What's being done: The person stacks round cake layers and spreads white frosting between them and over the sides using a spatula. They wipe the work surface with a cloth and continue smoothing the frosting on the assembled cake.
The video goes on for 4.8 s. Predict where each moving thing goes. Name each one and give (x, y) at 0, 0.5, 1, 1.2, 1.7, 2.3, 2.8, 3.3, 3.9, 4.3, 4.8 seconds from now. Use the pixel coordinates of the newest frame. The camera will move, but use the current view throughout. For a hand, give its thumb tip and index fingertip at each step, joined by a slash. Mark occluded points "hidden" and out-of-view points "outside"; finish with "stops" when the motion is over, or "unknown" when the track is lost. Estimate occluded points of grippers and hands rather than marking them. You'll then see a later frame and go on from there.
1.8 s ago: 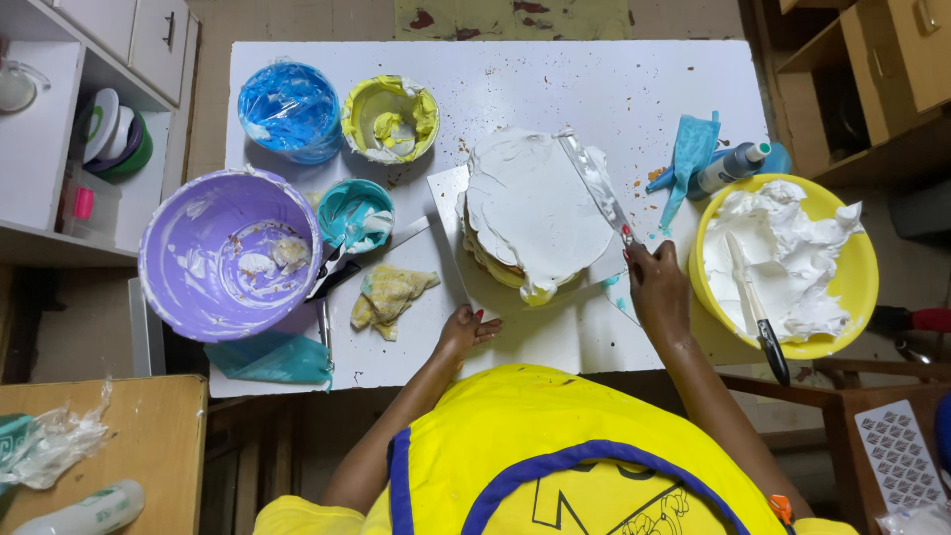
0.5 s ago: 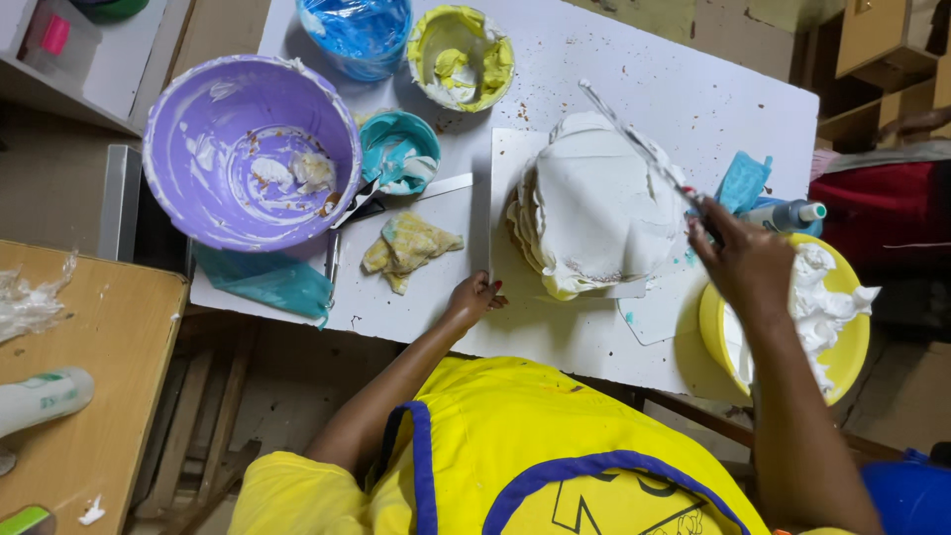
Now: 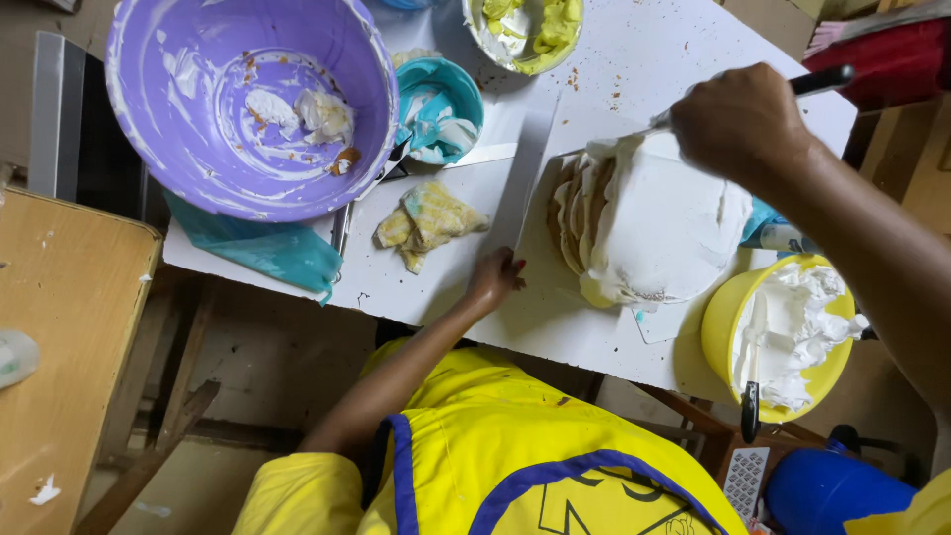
metal icing spatula with black handle: (721, 107) (664, 142) (661, 140) (636, 191) (663, 135) (681, 147) (646, 200) (638, 200) (637, 183) (658, 157) (653, 165)
left hand: (518, 261)/(508, 268) (516, 260)/(518, 283) (479, 234)/(495, 226) (517, 277)/(505, 253) (513, 241)/(511, 257) (528, 233)/(520, 224) (506, 179)/(502, 160) (507, 207)/(522, 218) (508, 213)/(505, 228) (523, 258)/(513, 248) (520, 219)/(511, 213)
right hand: (705, 123)/(713, 128) (658, 144)/(675, 154) (682, 163)/(682, 167) (654, 211)/(663, 220) (647, 148)/(674, 158) (686, 165)/(699, 170) (643, 228)/(651, 223) (631, 215)/(655, 220) (622, 185)/(637, 204) (664, 176)/(669, 179) (658, 187)/(661, 189)

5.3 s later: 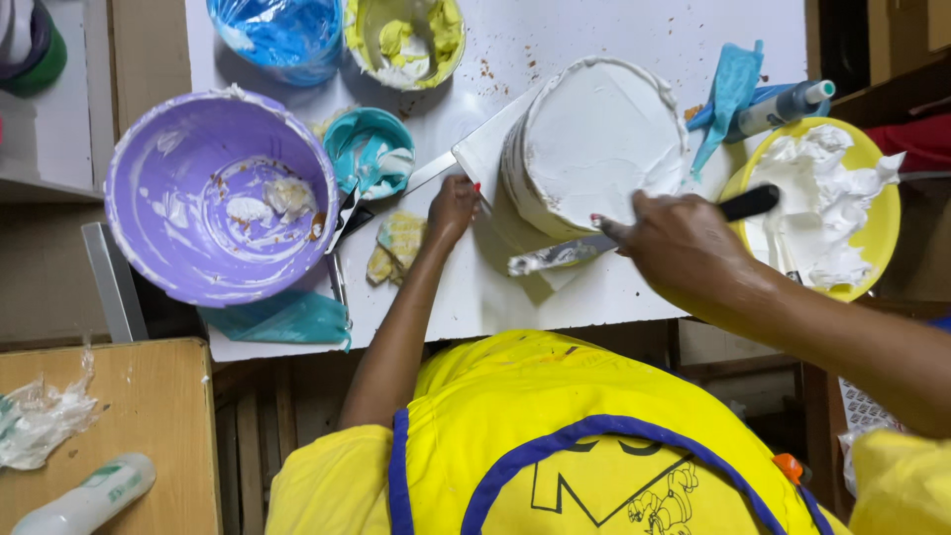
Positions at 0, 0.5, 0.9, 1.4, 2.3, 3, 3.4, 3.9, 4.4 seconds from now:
metal icing spatula with black handle: (617, 239) (695, 196) (660, 200) (629, 225) (710, 177) (564, 202) (652, 126) (521, 102) (535, 95)
frosted round layer cake on square board: (591, 153) (582, 149) (573, 149) (579, 156) (577, 156) (582, 148) (591, 154) (578, 163) (567, 172)
left hand: (470, 188)/(467, 181) (538, 251)/(522, 245) (488, 237)/(484, 224) (552, 256)/(536, 243) (543, 250)/(528, 240) (507, 228)/(504, 228) (489, 217)/(489, 213) (519, 250)/(518, 237) (486, 232)/(488, 229)
right hand: (649, 250)/(661, 254) (715, 273)/(707, 254) (691, 275)/(684, 253) (678, 275)/(667, 263) (733, 235)/(727, 228) (626, 248)/(615, 239) (709, 152)/(711, 115) (511, 109)/(509, 113) (530, 93)/(548, 98)

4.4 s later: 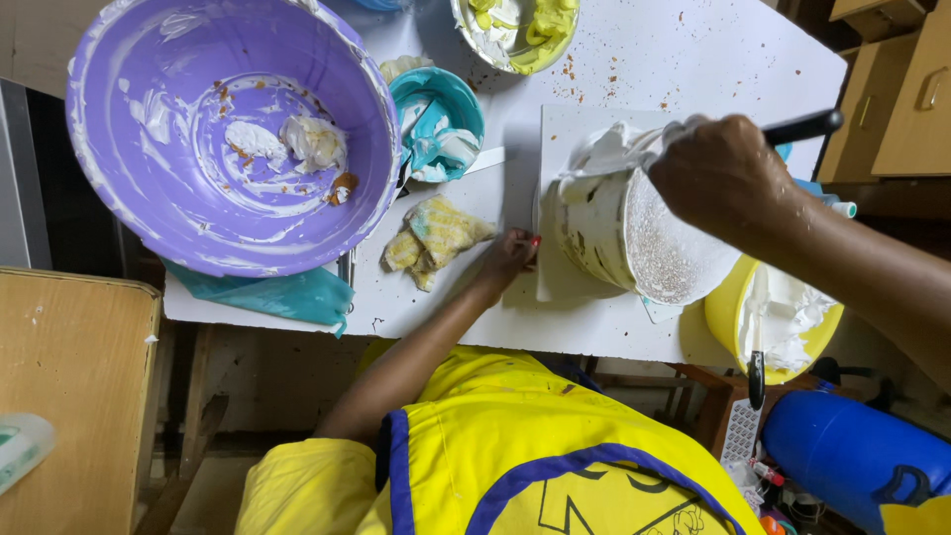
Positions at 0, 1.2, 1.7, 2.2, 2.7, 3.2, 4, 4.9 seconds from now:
metal icing spatula with black handle: (691, 153) (714, 125) (661, 209) (666, 210) (691, 131) (692, 139) (700, 128) (681, 137)
left hand: (538, 249)/(537, 245) (517, 230)/(545, 255) (474, 159)/(524, 166) (486, 182)/(524, 202) (514, 231)/(544, 238) (507, 202)/(539, 212) (502, 223)/(543, 241) (506, 216)/(537, 224)
right hand: (689, 149)/(703, 162) (714, 127)/(707, 136) (651, 208)/(659, 197) (666, 233)/(675, 234) (684, 134)/(700, 142) (681, 139)/(706, 129) (706, 128)/(710, 142) (660, 144)/(674, 154)

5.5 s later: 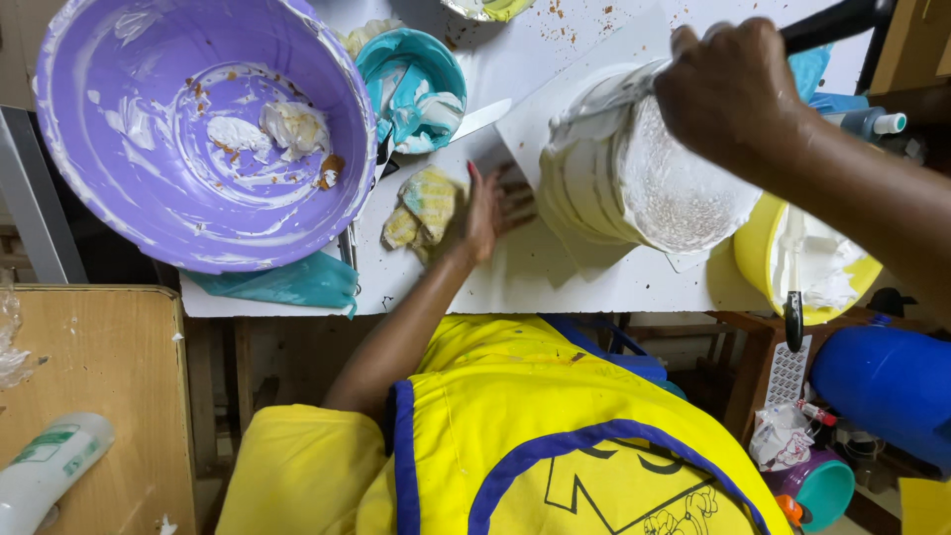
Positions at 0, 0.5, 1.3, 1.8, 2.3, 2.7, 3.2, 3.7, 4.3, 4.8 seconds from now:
metal icing spatula with black handle: (691, 71) (657, 151) (681, 62) (659, 130) (659, 138) (658, 144) (655, 161) (627, 250) (355, 192) (338, 181)
frosted round layer cake on square board: (649, 163) (653, 151) (653, 162) (650, 159) (653, 155) (656, 150) (654, 150) (677, 148) stops
left hand: (465, 164)/(493, 165) (464, 110)/(512, 106) (504, 190)/(547, 213) (449, 134)/(492, 111) (501, 169)/(538, 193) (447, 140)/(496, 120) (497, 139)/(530, 156) (429, 220)/(451, 198) (282, 238)/(320, 225) (283, 222)/(309, 216)
right hand: (668, 91)/(688, 70) (643, 157)/(672, 167) (700, 57)/(653, 71) (653, 131)/(682, 145) (640, 154)/(673, 163) (656, 171)/(670, 171) (640, 171)/(668, 172) (680, 262)/(690, 257) (454, 250)/(422, 232) (427, 210)/(413, 214)

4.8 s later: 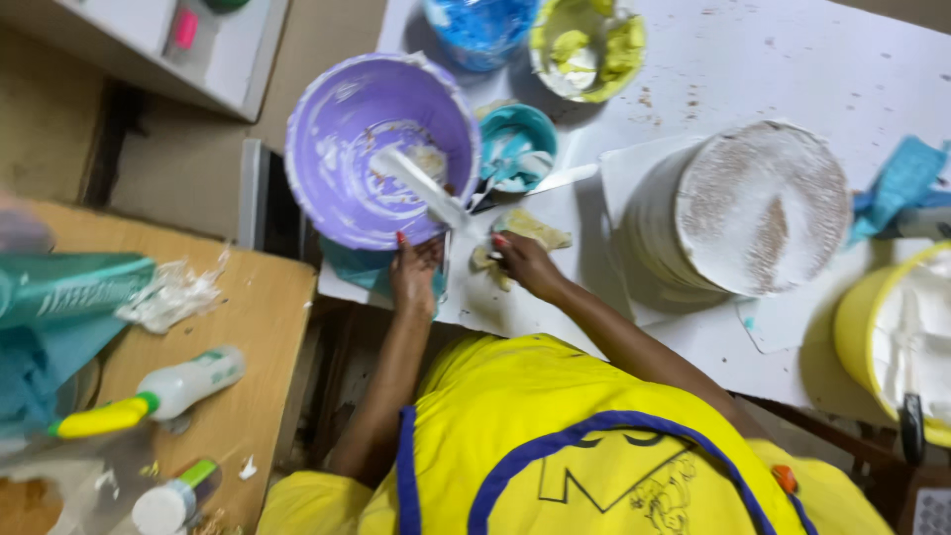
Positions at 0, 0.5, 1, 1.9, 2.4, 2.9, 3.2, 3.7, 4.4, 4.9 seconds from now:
metal icing spatula with black handle: (446, 208) (658, 348) (804, 280) (766, 337) (769, 344) (714, 363) (639, 329) (489, 232) (901, 345) (878, 311)
frosted round layer cake on square board: (739, 213) (739, 213) (741, 205) (747, 214) (749, 213) (749, 212) (741, 214) (741, 214) (738, 207) (701, 204)
left hand: (402, 234)/(420, 235) (435, 233)/(452, 239) (652, 118)/(630, 124) (592, 236)/(561, 220) (596, 274)/(581, 265) (591, 271)/(589, 271) (458, 251)/(451, 250) (392, 231)/(397, 228) (613, 231)/(585, 201) (596, 183)/(596, 162)
right hand: (507, 239)/(496, 242) (690, 383)/(676, 378) (819, 332)/(814, 316) (785, 383)/(782, 369) (782, 391)/(777, 379) (739, 410)/(736, 396) (678, 373)/(666, 357) (562, 285)/(534, 263) (829, 392)/(847, 382) (819, 356)/(836, 345)

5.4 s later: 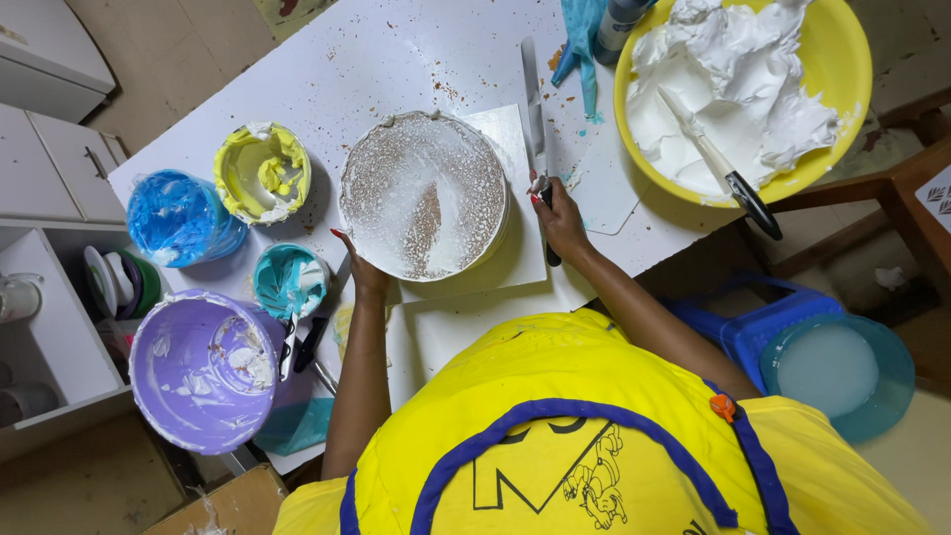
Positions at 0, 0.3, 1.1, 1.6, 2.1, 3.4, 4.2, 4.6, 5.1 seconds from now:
metal icing spatula with black handle: (538, 146) (530, 142) (508, 135) (539, 130) (365, 135) (328, 234) (319, 232) (323, 269) (321, 200)
frosted round layer cake on square board: (428, 199) (425, 198) (418, 201) (421, 188) (418, 198) (406, 233) (419, 228) (408, 223) (431, 216)
left hand: (373, 251)/(361, 236) (349, 243)/(334, 227) (329, 249)/(347, 233) (357, 339)/(344, 313) (381, 279)/(368, 268) (349, 318)/(383, 290) (361, 307)/(391, 285) (357, 299)/(389, 279) (392, 299)/(400, 284)
right hand: (537, 198)/(533, 188) (532, 194)/(529, 186) (516, 187)/(512, 177) (554, 203)/(548, 193) (421, 136)/(376, 120) (329, 241)/(325, 234) (321, 239)/(320, 231) (328, 271)/(334, 273) (321, 212)/(336, 198)

